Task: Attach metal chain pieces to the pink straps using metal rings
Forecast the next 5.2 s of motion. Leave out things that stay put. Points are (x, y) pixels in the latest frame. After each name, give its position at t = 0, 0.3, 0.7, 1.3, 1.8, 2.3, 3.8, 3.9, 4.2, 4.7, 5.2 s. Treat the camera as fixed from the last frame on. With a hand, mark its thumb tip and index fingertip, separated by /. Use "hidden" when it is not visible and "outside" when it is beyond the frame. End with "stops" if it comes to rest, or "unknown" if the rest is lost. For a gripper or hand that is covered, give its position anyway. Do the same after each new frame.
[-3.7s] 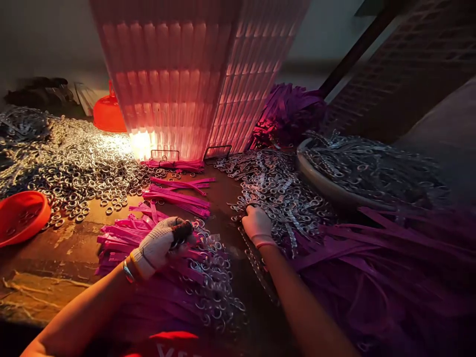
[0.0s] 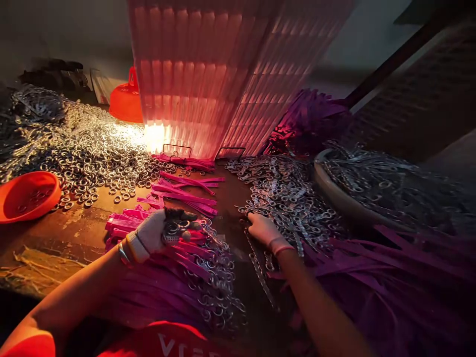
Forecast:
metal chain piece: (244, 212) (224, 223) (194, 239) (204, 232) (226, 223) (205, 217) hidden hidden hidden hidden hidden
metal chain piece: hidden hidden hidden hidden hidden hidden hidden (244, 207) (242, 207) (200, 233) (211, 237)
left hand: (184, 212)/(194, 218) (195, 226)/(198, 226) (202, 231)/(197, 240) (196, 232)/(195, 238) (224, 201)/(219, 199) (201, 215)/(192, 225) (164, 197)/(170, 207) (171, 198)/(182, 209) (192, 225)/(195, 221) (198, 230)/(193, 238) (211, 255)/(206, 257)
right hand: (251, 224)/(245, 225) (234, 227)/(221, 214) (205, 246)/(201, 243) (210, 246)/(205, 245) (226, 233)/(217, 230) (214, 232)/(205, 230) (239, 214)/(234, 214) (252, 210)/(246, 210) (254, 211)/(250, 210) (209, 236)/(202, 231) (208, 258)/(211, 259)

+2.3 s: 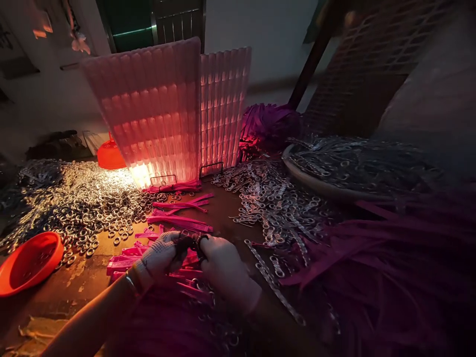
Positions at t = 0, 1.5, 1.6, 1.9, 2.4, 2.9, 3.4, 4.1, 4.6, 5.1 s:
metal chain piece: hidden hidden (237, 220) (238, 221) (194, 258) (201, 260) (215, 228) (176, 232) (189, 245) (197, 260)
pink strap: hidden hidden hidden hidden hidden (175, 227) (186, 222) (168, 233) (174, 271) (174, 305)
left hand: (190, 240)/(185, 252) (155, 231)/(163, 239) (161, 230)/(174, 239) (183, 253)/(187, 247) (189, 256)/(187, 265) (201, 278)/(199, 282) (177, 218)/(176, 219) (167, 223)/(166, 226) (175, 241)/(177, 248) (195, 270)/(190, 281)
right hand: (208, 255)/(201, 254) (230, 230)/(227, 230) (244, 222)/(240, 223) (249, 223)/(246, 222) (204, 260)/(197, 256) (205, 283)/(210, 284) (219, 236)/(213, 236) (182, 236)/(185, 240) (201, 257)/(194, 262) (210, 268)/(206, 272)

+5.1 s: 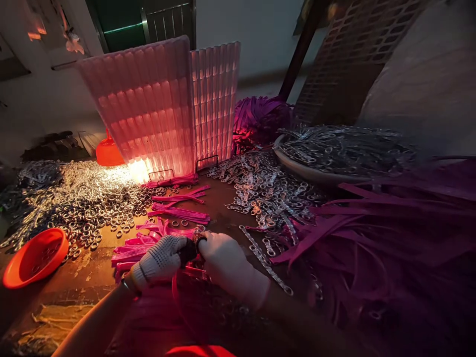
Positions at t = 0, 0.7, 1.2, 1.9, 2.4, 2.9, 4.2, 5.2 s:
metal chain piece: (195, 243) (201, 241) (199, 257) hidden hidden hidden hidden hidden
pink strap: (176, 281) (179, 286) (178, 292) hidden hidden hidden hidden hidden
metal chain piece: hidden hidden hidden (231, 206) (209, 217) (196, 233) (192, 235) (208, 230)
left hand: (193, 251)/(189, 260) (194, 251)/(196, 261) (188, 262)/(190, 269) (174, 213)/(185, 220) (184, 225)/(186, 226) (190, 230)/(188, 235) (192, 235)/(193, 241) (196, 225)/(198, 230)
right hand: (207, 249)/(204, 254) (213, 255)/(204, 250) (212, 263)/(209, 257) (227, 210)/(232, 209) (206, 223)/(199, 218) (196, 241)/(191, 231) (205, 242)/(193, 231) (206, 235)/(206, 238)

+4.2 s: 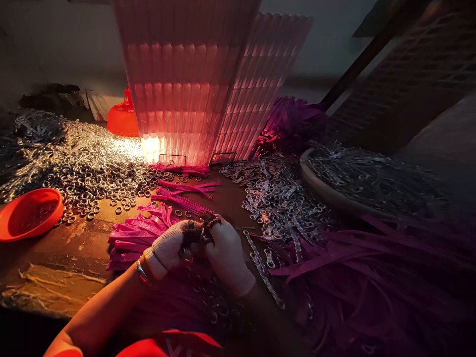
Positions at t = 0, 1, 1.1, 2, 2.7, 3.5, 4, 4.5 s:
metal chain piece: (202, 228) (218, 227) (231, 211) (221, 208) (201, 219) hidden hidden hidden
metal chain piece: hidden hidden hidden hidden hidden hidden (247, 202) (222, 209)
left hand: (205, 230)/(202, 235) (206, 218)/(208, 224) (208, 211)/(208, 214) unknown
right hand: (213, 238)/(200, 224) (216, 232)/(214, 234) (230, 220)/(224, 222) (228, 220)/(218, 213) (213, 232)/(204, 226) (233, 215)/(232, 216) (249, 211)/(247, 208) (225, 214)/(215, 207)

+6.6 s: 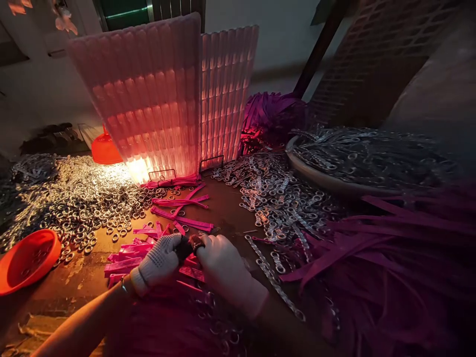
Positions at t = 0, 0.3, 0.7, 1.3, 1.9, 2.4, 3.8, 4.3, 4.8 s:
metal chain piece: (193, 243) (193, 250) (188, 251) (186, 260) (190, 261) (201, 268) hidden hidden hidden
pink strap: (183, 237) (187, 254) (180, 269) (182, 284) (188, 287) (172, 259) hidden hidden hidden
metal chain piece: hidden hidden hidden hidden hidden hidden (178, 263) (188, 264) (203, 225)
pink strap: hidden hidden hidden hidden hidden hidden hidden (171, 226) (179, 219)
left hand: (191, 247)/(186, 257) (187, 259)/(188, 264) (183, 260)/(187, 266) (178, 262)/(181, 270) (180, 266)/(186, 267) (156, 252)/(159, 255) (183, 259)/(188, 245) (180, 276)/(180, 280) (164, 214)/(165, 215)
right hand: (206, 249)/(202, 256) (208, 255)/(201, 260) (209, 259)/(199, 258) (192, 269)/(193, 263) (199, 265)/(197, 260) (200, 273)/(205, 270) (186, 271)/(176, 266) (199, 278)/(199, 283) (208, 238)/(200, 238)

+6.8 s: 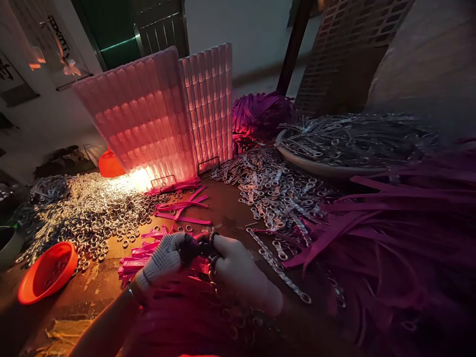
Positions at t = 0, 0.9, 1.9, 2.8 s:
metal chain piece: (205, 243) (199, 258) hidden hidden
pink strap: (193, 257) (193, 276) hidden hidden
metal chain piece: hidden hidden (259, 229) (197, 250)
left hand: (199, 247)/(193, 258) (186, 263)/(191, 266) (170, 238)/(170, 227) (187, 255)/(184, 238)
right hand: (214, 256)/(208, 260) (210, 262)/(206, 257) (270, 226)/(269, 227) (211, 261)/(199, 256)

